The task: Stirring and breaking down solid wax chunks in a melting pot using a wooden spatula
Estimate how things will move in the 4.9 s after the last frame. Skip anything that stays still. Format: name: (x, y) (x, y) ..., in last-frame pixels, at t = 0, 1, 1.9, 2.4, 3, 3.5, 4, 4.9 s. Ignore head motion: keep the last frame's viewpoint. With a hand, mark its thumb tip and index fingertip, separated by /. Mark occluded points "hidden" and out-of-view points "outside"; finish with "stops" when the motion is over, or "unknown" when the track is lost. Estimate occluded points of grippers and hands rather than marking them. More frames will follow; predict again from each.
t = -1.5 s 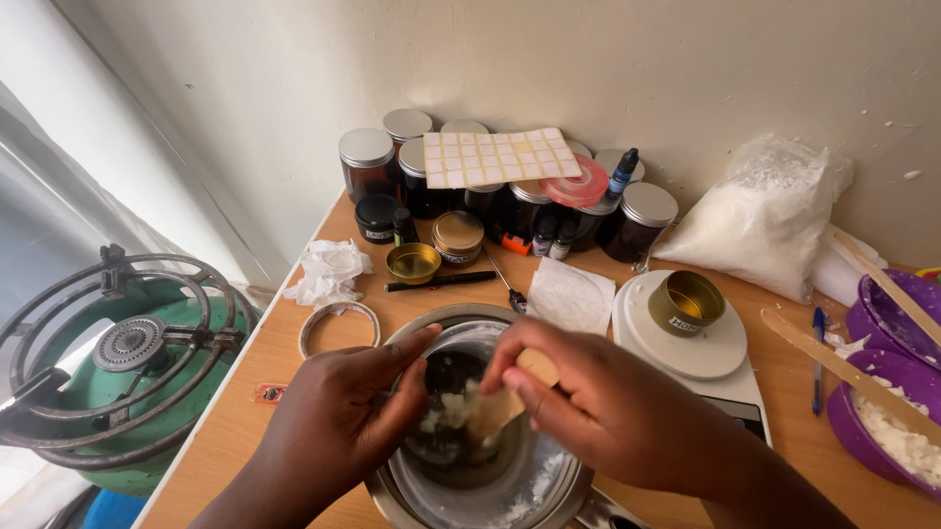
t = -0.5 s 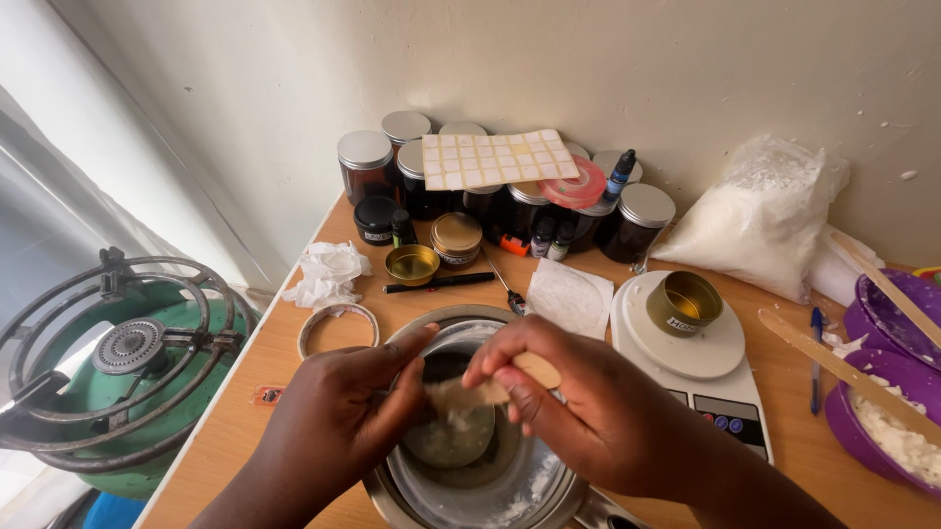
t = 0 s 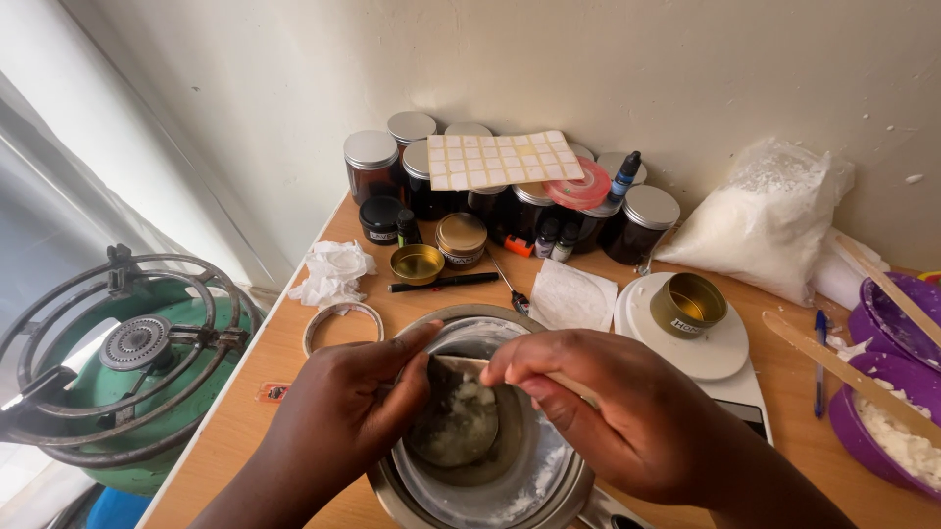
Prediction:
wooden spatula: (515, 375) (517, 390) (514, 365) (530, 359) (668, 276) (563, 358) (618, 280) (603, 310)
right hand: (536, 385)/(501, 375) (512, 374)/(502, 388) (534, 356)/(515, 357) (533, 341)/(516, 344) (727, 215)/(724, 220) (635, 322)/(623, 304) (666, 235)/(659, 233) (646, 288)/(636, 273)

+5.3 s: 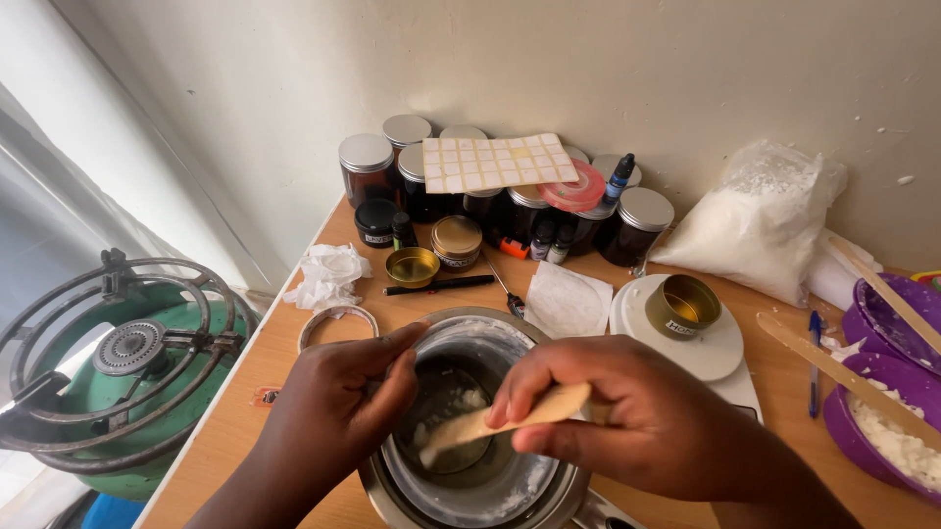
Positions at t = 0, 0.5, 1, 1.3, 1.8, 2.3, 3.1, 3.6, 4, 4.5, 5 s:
wooden spatula: (507, 419) (619, 356) (556, 322) (618, 331) (605, 366) (559, 340) (544, 317) (637, 321) (647, 325) (605, 365) (483, 386)
left hand: (408, 364)/(429, 329) (407, 363)/(430, 329) (416, 372)/(439, 339) (412, 369)/(433, 335) (414, 369)/(435, 337) (413, 375)/(434, 338) (419, 386)/(442, 345) (416, 383)/(437, 344) (403, 364)/(427, 332) (406, 366)/(431, 332) (417, 376)/(437, 333)
right hand: (518, 439)/(517, 425) (643, 305)/(614, 340) (602, 283)/(569, 293) (661, 285)/(634, 302) (640, 309)/(613, 327) (597, 292)/(577, 287) (583, 254)/(596, 259) (742, 231)/(723, 248) (720, 297)/(684, 283) (682, 339)/(645, 334) (494, 426)/(484, 417)

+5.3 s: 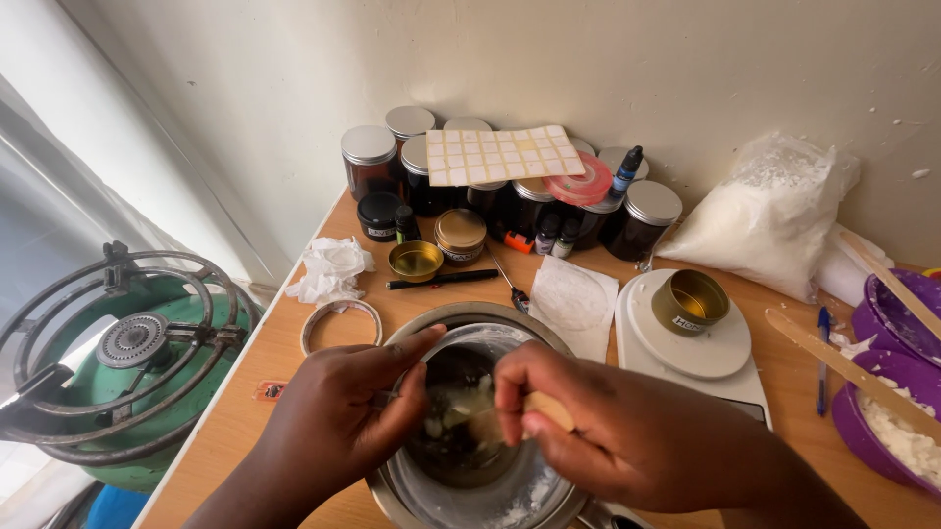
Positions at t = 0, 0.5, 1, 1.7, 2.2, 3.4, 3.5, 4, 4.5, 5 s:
wooden spatula: (522, 416) (506, 424) (486, 435) (526, 370) (515, 387) (509, 396) (511, 408) (513, 399) (513, 382) (506, 378)
right hand: (529, 431)/(510, 424) (496, 442)/(460, 430) (489, 434)/(459, 432) (536, 379)/(502, 361) (519, 386)/(499, 383) (522, 390)/(489, 386) (516, 397)/(491, 400) (520, 389)/(496, 391) (527, 372)/(503, 367) (525, 370)/(494, 364)

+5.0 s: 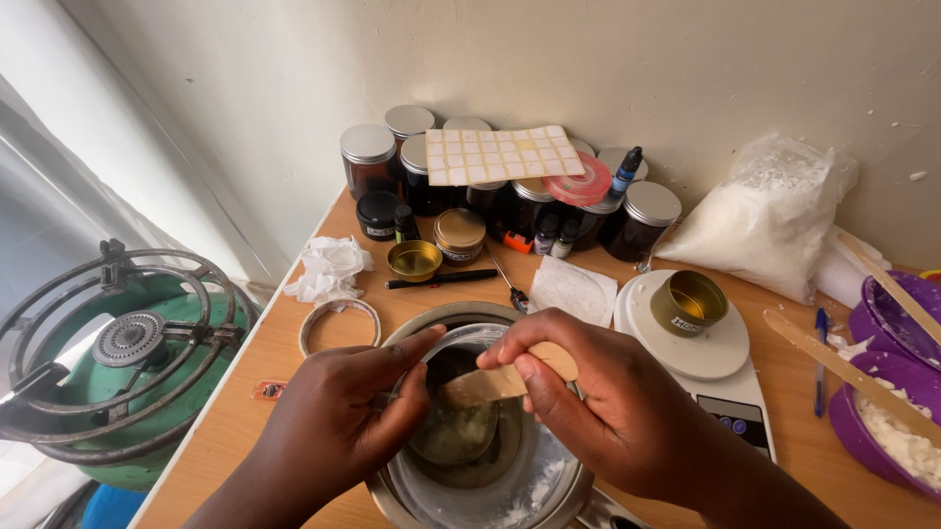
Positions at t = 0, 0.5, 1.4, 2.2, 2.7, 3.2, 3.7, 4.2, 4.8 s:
wooden spatula: (507, 378) (489, 407) (489, 417) (520, 358) (518, 383) (525, 345) (537, 338) (516, 355) (511, 371)
clear plastic pouring jug: (476, 426) (476, 427) (476, 426) (477, 422) (475, 412) (470, 402) (467, 402) (466, 403) (466, 411)
left hand: (424, 379)/(448, 335) (421, 380)/(448, 335) (422, 379)/(447, 336) (421, 374)/(445, 332) (413, 361)/(436, 321) (406, 343)/(428, 322) (402, 338)/(425, 320) (403, 341)/(427, 317) (405, 348)/(434, 320)
right hand: (526, 370)/(495, 363) (493, 402)/(467, 393) (499, 419)/(461, 409) (537, 354)/(502, 345) (525, 364)/(500, 376) (524, 312)/(505, 311) (551, 298)/(530, 295) (521, 324)/(498, 318) (512, 342)/(493, 333)

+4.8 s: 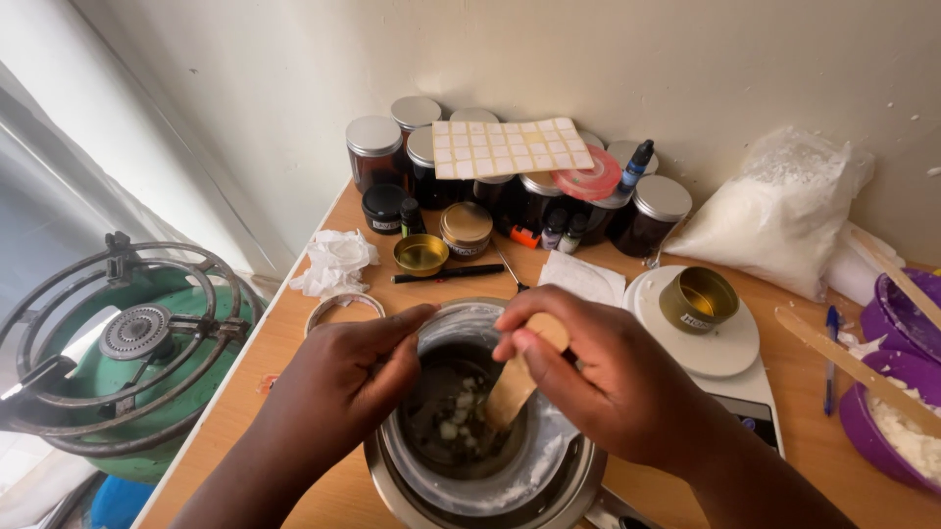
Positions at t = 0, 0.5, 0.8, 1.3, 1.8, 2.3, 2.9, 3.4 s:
wooden spatula: (522, 370) (525, 356) (507, 380) (500, 398) (506, 393) (504, 389) (531, 354) (539, 348)
right hand: (523, 341)/(503, 331) (535, 337)/(507, 331) (501, 360)/(484, 360) (493, 378)/(476, 386) (495, 376)/(484, 384) (495, 368)/(481, 373) (528, 341)/(506, 328) (526, 341)/(510, 323)

